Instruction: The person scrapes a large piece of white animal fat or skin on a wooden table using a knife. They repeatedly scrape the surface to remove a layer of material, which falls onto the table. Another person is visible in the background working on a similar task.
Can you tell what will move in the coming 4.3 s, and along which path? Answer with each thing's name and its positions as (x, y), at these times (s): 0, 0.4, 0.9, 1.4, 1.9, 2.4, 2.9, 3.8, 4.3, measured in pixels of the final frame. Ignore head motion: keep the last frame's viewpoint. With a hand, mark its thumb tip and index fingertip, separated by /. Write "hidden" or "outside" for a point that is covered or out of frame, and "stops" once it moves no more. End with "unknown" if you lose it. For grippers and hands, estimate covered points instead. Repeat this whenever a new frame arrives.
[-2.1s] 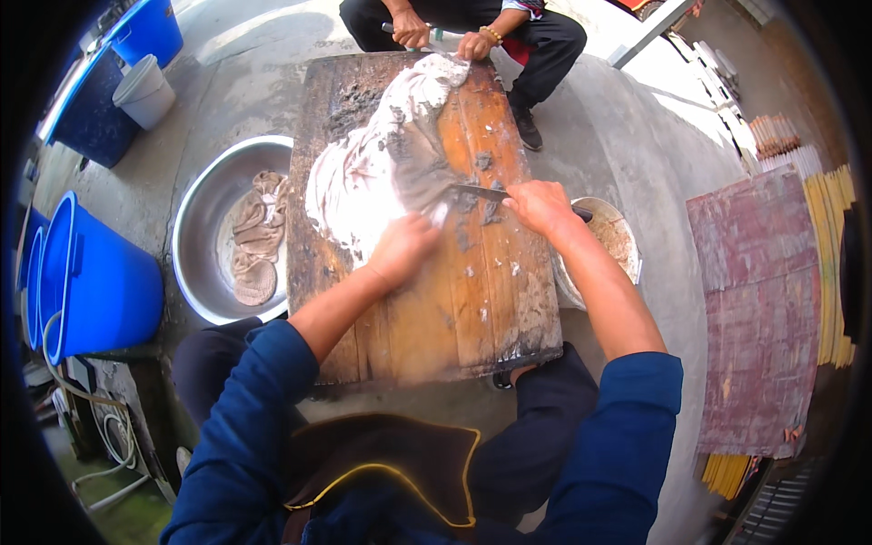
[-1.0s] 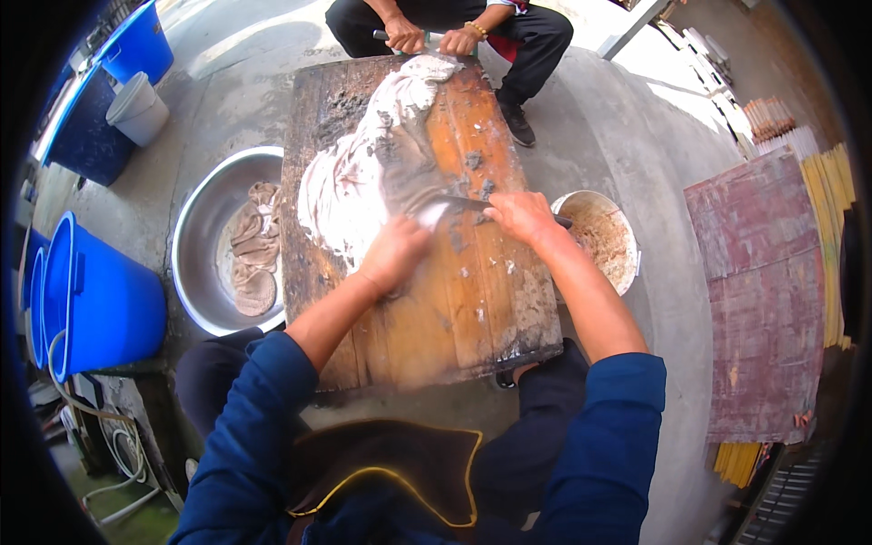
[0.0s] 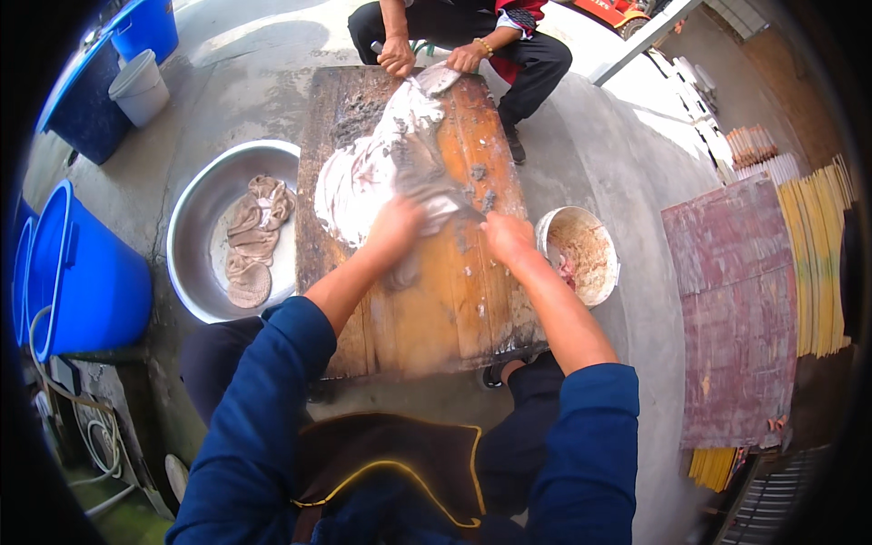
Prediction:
dark-handled knife: (474, 215) (453, 231) (473, 221) (482, 223) (476, 222) (466, 227) (465, 235) (468, 200) (457, 216)
large white and grey piece of tripe: (388, 170) (394, 169) (394, 168) (390, 174) (391, 172) (392, 178) (391, 177) (388, 181) (381, 187)
left hand: (424, 220)/(419, 218) (419, 229)/(420, 229) (421, 233)/(425, 231) (419, 235)/(422, 235) (418, 238)/(418, 238) (422, 241)/(420, 240) (426, 254)/(427, 248) (431, 254)/(431, 252) (428, 258)/(428, 258)
right hand: (480, 226)/(489, 229) (464, 242)/(473, 244) (483, 233)/(495, 234) (496, 233)/(504, 235) (486, 234)/(495, 234) (481, 239)/(489, 240) (478, 245)/(487, 245) (475, 211)/(484, 212) (475, 220)/(482, 218)

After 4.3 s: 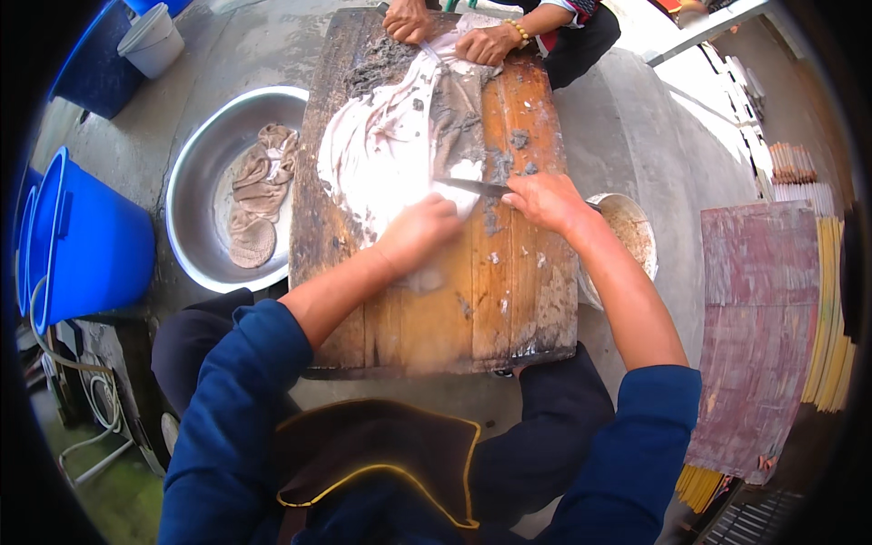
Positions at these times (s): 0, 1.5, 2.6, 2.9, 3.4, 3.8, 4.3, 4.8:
dark-handled knife: (488, 189) (497, 144) (455, 147) (480, 127) (462, 125) (486, 123) (503, 130) (511, 138)
large white and grey piece of tripe: (401, 147) (410, 134) (398, 139) (402, 133) stops
left hand: (449, 235)/(449, 235) (465, 206)/(460, 195) (427, 181)/(418, 175) (427, 182)/(414, 176) (428, 181)/(412, 176) (427, 180)/(412, 175) (427, 183)/(420, 176) (423, 185)/(427, 180)
right hand: (509, 197)/(517, 194) (500, 160)/(507, 165) (473, 156)/(486, 159) (495, 137)/(507, 143) (476, 136)/(491, 139) (498, 135)/(509, 138) (517, 143)/(526, 145) (524, 151)/(536, 155)

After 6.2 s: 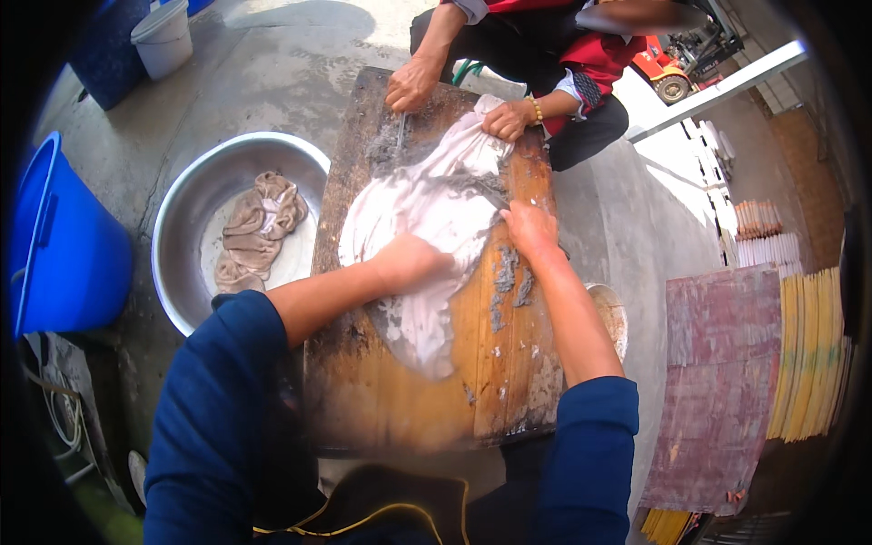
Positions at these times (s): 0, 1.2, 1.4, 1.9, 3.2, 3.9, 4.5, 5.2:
dark-handled knife: (496, 200) (473, 257) (513, 255) (476, 268) (461, 271) (477, 259) (474, 279) (463, 277)
left hand: (448, 276)/(439, 268) (440, 259)/(430, 252) (445, 247)/(429, 247) (424, 231)/(414, 231) (419, 252)/(410, 242) (421, 255)/(414, 248) stops
right hand: (502, 212)/(514, 217) (483, 272)/(491, 278) (520, 271)/(528, 277) (483, 290)/(488, 289) (469, 286)/(475, 290) (485, 275)/(493, 276) (477, 295)/(484, 299) (470, 295)/(476, 300)

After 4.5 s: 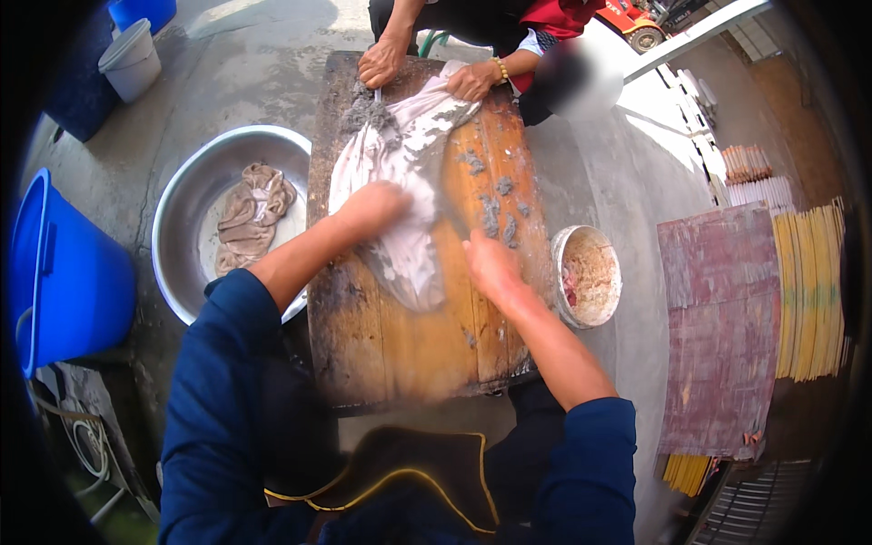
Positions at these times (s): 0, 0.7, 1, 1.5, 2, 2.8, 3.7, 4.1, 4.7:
dark-handled knife: (459, 229) (449, 228) (468, 217) (453, 205) (461, 190) (483, 154) (477, 145) (469, 149) (485, 151)
left hand: (403, 211)/(397, 207) (407, 212)/(399, 208) (408, 216)/(407, 207) (420, 226)/(418, 221) (421, 230)/(419, 223) (423, 237)/(421, 230) (423, 236)/(417, 230) (419, 244)/(409, 240) (416, 246)/(411, 242)
right hand: (464, 244)/(472, 247) (457, 245)/(464, 249) (476, 235)/(483, 237) (465, 215)/(474, 216) (475, 199)/(484, 202) (491, 165)/(500, 170) (487, 158)/(496, 163) (481, 163)/(491, 166) (492, 165)/(502, 169)

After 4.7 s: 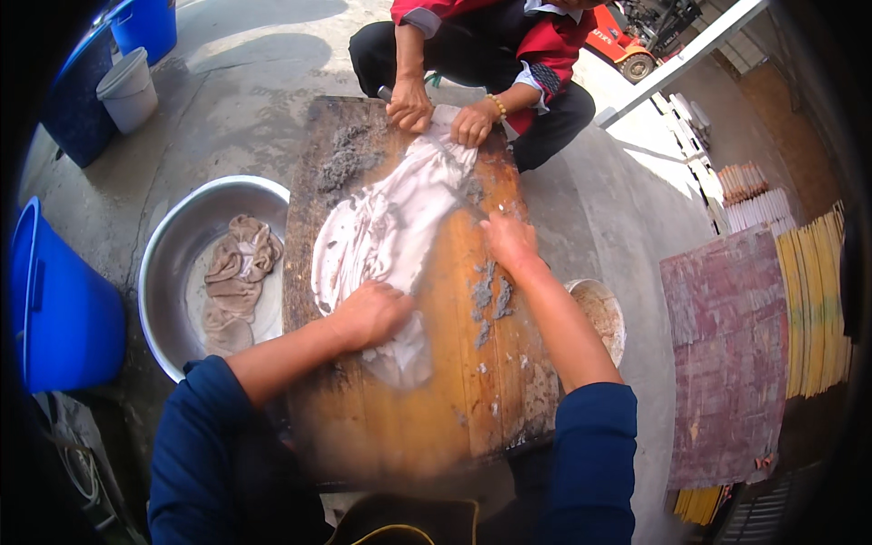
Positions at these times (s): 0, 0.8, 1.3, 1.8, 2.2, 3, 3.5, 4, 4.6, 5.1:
dark-handled knife: (477, 210) (498, 340) (516, 348) (490, 368) (482, 363) (448, 373) (451, 358) (486, 342) (438, 304) (558, 340)
large white and grey piece of tripe: (386, 237) (394, 248) (393, 235) (403, 241) (398, 240) (397, 244) (408, 254) (532, 285) (449, 269) (490, 292)
left hand: (402, 319)/(397, 315) (406, 361)/(400, 333) (402, 299)/(396, 303) (356, 300)/(350, 303) (343, 296)/(344, 306) (343, 294)/(346, 306) (379, 316)/(377, 322) (491, 346)/(480, 346) (420, 360)/(411, 365) (517, 382)/(522, 369)
right hand: (485, 226)/(496, 229) (503, 351)/(499, 359) (516, 372)/(507, 374) (487, 385)/(483, 380) (480, 381)/(478, 379) (454, 400)/(453, 382) (456, 387)/(459, 369) (483, 371)/(481, 358) (419, 324)/(425, 323) (553, 301)/(556, 297)

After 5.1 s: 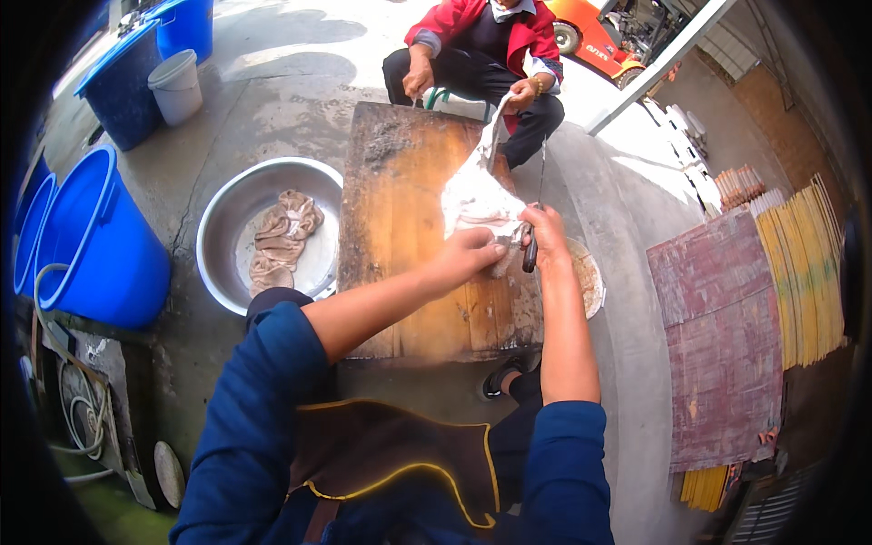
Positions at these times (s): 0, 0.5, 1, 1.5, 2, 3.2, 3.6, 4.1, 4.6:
dark-handled knife: (529, 240) (415, 221) (432, 238) (448, 253) (462, 267) hidden (466, 306) (457, 315) (442, 337)
large white and grey piece of tripe: (480, 200) (458, 201) (440, 218) (445, 219) (444, 220) (452, 230) (455, 231) (450, 237) (447, 234)
left hand: (499, 250)/(503, 251) (417, 270)/(418, 267) (396, 259)/(386, 243) (399, 246)/(390, 238) (400, 280)/(401, 265) (432, 269)/(410, 266) (408, 272)/(402, 272) (405, 282)/(396, 287) (407, 276)/(393, 279)
right hand: (521, 211)/(524, 211) (409, 245)/(412, 246) (438, 269)/(446, 268) (471, 280)/(474, 272) (460, 290)/(467, 282) (458, 339)/(460, 332) (460, 319)/(462, 316) (454, 333)/(457, 325) (430, 352)/(440, 352)

